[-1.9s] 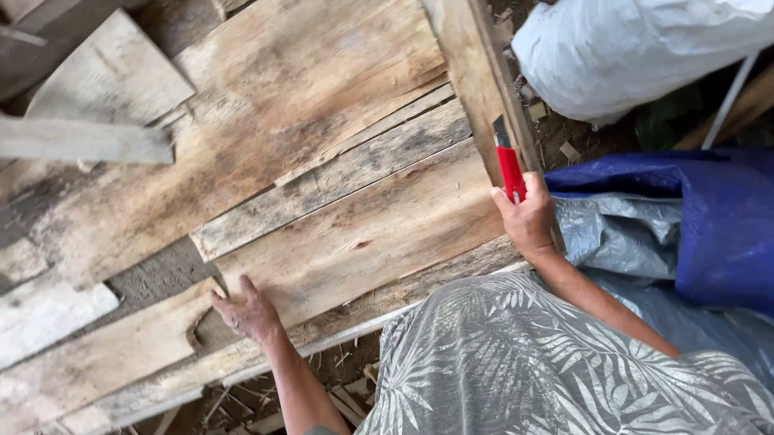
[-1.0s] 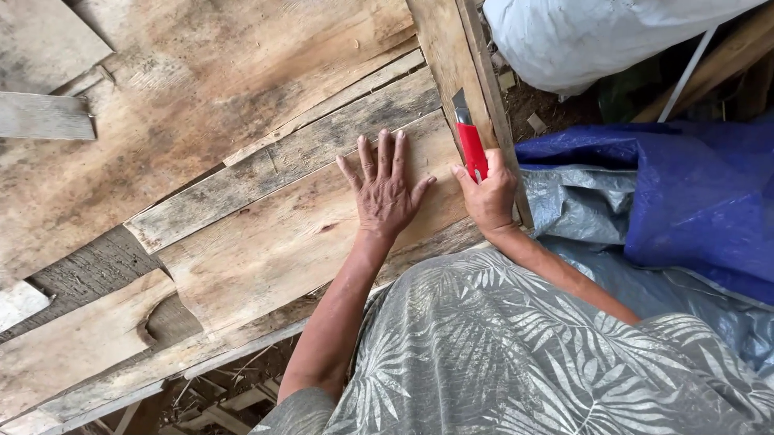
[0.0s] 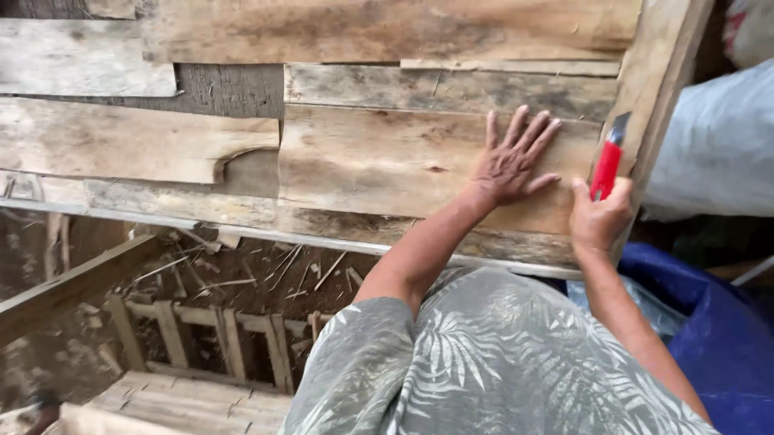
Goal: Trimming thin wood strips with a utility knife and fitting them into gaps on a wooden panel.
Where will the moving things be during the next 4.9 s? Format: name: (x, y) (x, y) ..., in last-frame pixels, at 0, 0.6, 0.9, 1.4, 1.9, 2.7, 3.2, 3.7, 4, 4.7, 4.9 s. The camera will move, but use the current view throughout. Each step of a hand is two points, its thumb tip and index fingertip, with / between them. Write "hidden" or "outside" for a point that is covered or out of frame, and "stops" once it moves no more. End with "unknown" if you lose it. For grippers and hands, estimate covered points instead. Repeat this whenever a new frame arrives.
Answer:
red utility knife: (607, 163) (551, 152) (545, 150) (546, 154) (548, 160) (548, 160) hidden hidden hidden hidden hidden
wide tan rectangular veneer sheet: (429, 167) (409, 160) stops
left hand: (559, 176)/(557, 120) (543, 160)/(546, 118) (524, 152)/(527, 113) (515, 147)/(511, 108) (431, 287)/(425, 271) (252, 278)/(254, 268) (208, 276)/(226, 282) (120, 292)/(126, 292) (45, 269)/(57, 266) outside outside
right hand: (579, 179)/(606, 182) (546, 169)/(577, 147) (542, 176)/(565, 151) (542, 177)/(570, 151) (475, 220)/(480, 200) (271, 240)/(276, 242) (80, 195)/(85, 191) (120, 170)/(132, 175) (132, 167)/(144, 174) (7, 119)/(14, 118) outside

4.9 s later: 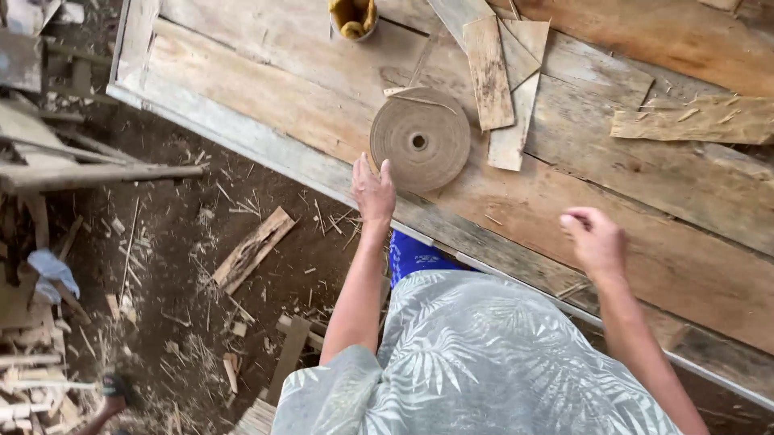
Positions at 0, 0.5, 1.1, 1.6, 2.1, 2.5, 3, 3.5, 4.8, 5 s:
large roll of brown paper tape: (418, 141) (422, 138) (417, 146) (473, 138) (516, 168) (531, 219) (589, 317) outside outside outside
plastic cup with yellow sponge: (353, 17) (353, 17) (353, 17) (359, 17) (357, 14) (367, 47) (537, 209) (675, 289) outside outside
left hand: (388, 162)/(365, 154) (382, 128)/(371, 121) (376, 109)/(377, 122) (336, 8)/(327, 12) (342, 21)/(349, 25) (350, 54)/(356, 50) (527, 205)/(527, 204) (666, 296)/(663, 290) outside outside
right hand: (566, 218)/(567, 211) (452, 159)/(479, 146) (452, 153)/(469, 156) (502, 152)/(517, 142) (532, 198)/(547, 189) (544, 256)/(560, 253) (613, 355)/(623, 353) outside outside outside

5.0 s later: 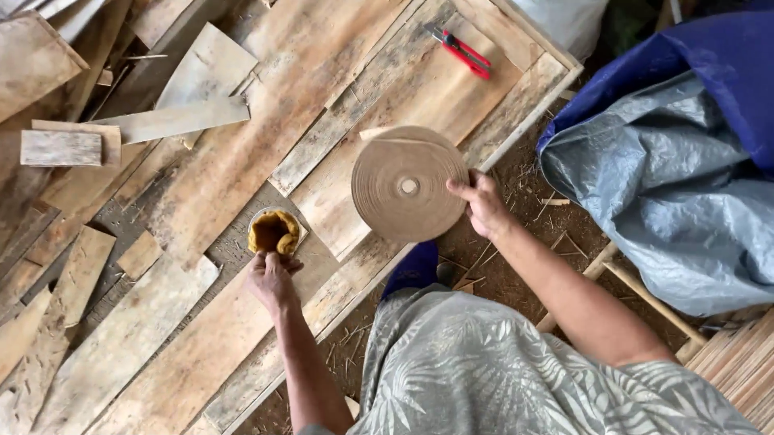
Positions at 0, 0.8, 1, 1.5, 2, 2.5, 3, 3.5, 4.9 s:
large roll of brown paper tape: (409, 186) (366, 101) (367, 96) stops
plastic cup with yellow sponge: (275, 234) (311, 179) (345, 169) (420, 122) (418, 128) (425, 115) stops
left hand: (275, 255)/(280, 253) (319, 195)/(322, 194) (353, 183)/(356, 183) (419, 136)/(425, 136) (412, 136)/(417, 136) (397, 117)/(392, 114) (384, 11)/outside outside (297, 195)/(282, 212)
right hand: (441, 178)/(447, 169) (392, 98)/(409, 108) (404, 95)/(416, 104) (452, 17)/outside (431, 13)/outside outside outside outside outside

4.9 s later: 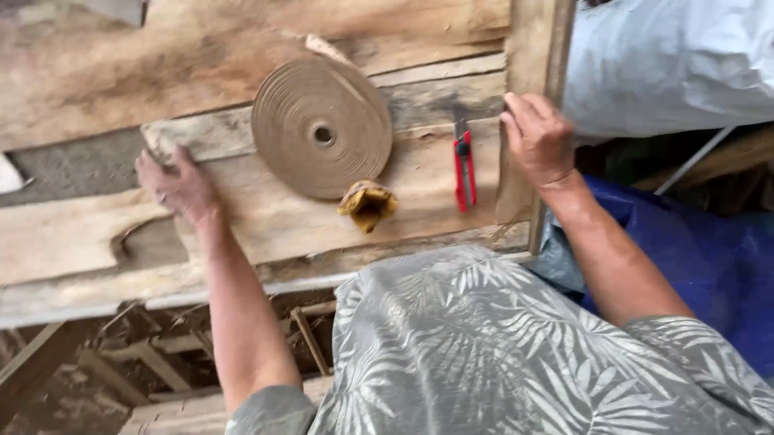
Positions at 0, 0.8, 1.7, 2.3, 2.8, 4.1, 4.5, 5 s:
left hand: (173, 143)/(142, 150) (173, 141)/(144, 141) (169, 148)/(141, 142) (176, 149)/(141, 146) (192, 143)/(137, 148) (213, 145)/(157, 151) (194, 148)/(137, 163) (195, 144)/(142, 156)
right hand: (508, 110)/(508, 93) (501, 100)/(502, 89) (502, 102)/(503, 93) (505, 99)/(504, 92) (502, 105)/(503, 89) (499, 102)/(506, 80) stops

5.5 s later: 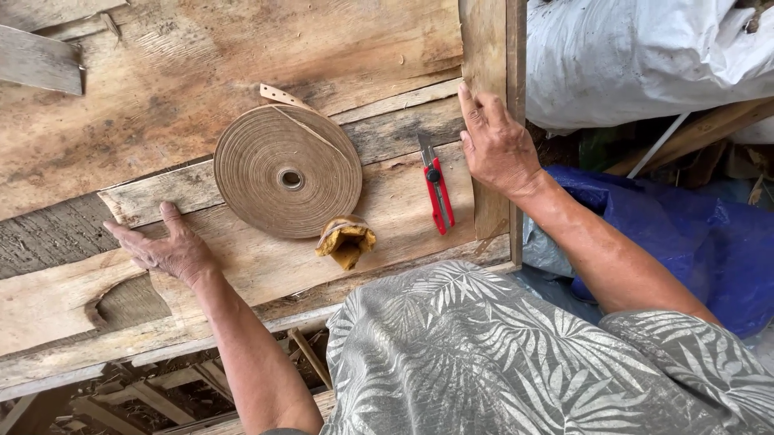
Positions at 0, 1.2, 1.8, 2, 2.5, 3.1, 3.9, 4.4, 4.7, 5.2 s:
left hand: (164, 201)/(104, 224) (159, 243)/(126, 285) (314, 274)/(293, 267) (325, 275)/(296, 268) (340, 264)/(296, 251) (341, 266)/(298, 250) (337, 279)/(301, 258) stops
right hand: (466, 129)/(463, 85) (483, 120)/(470, 85) (520, 189)/(523, 172) (510, 218)/(508, 212) (467, 247)/(475, 245) (433, 267)/(429, 264) (442, 256)/(437, 251) (471, 243)/(471, 240) (466, 249)/(467, 250) (437, 270)/(436, 264)

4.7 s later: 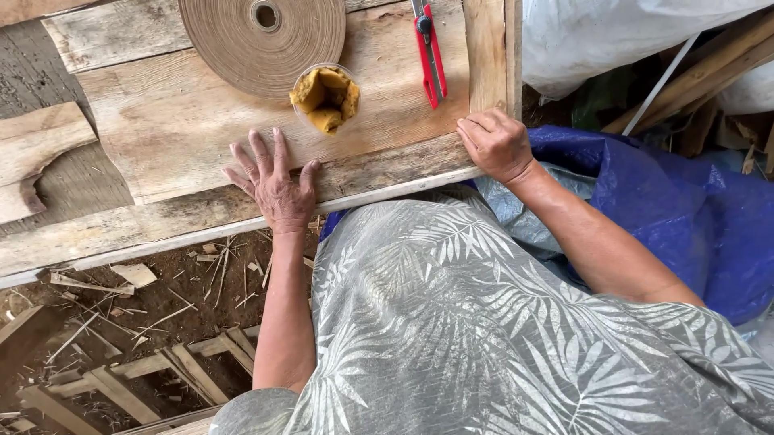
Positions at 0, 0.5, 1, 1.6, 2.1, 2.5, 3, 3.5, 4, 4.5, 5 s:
thin narrow tan strip: hidden hidden hidden hidden hidden hidden hidden hidden hidden (384, 147) (409, 131)
right hand: (459, 123)/(461, 124) (427, 149)/(426, 140) (413, 148)/(413, 145) (403, 152)/(399, 149) (398, 152)/(397, 151) (387, 151)/(394, 148) (360, 159)/(355, 154) (364, 159)/(367, 157) (364, 154)/(368, 159) (382, 143)/(376, 150) (405, 140)/(403, 142)

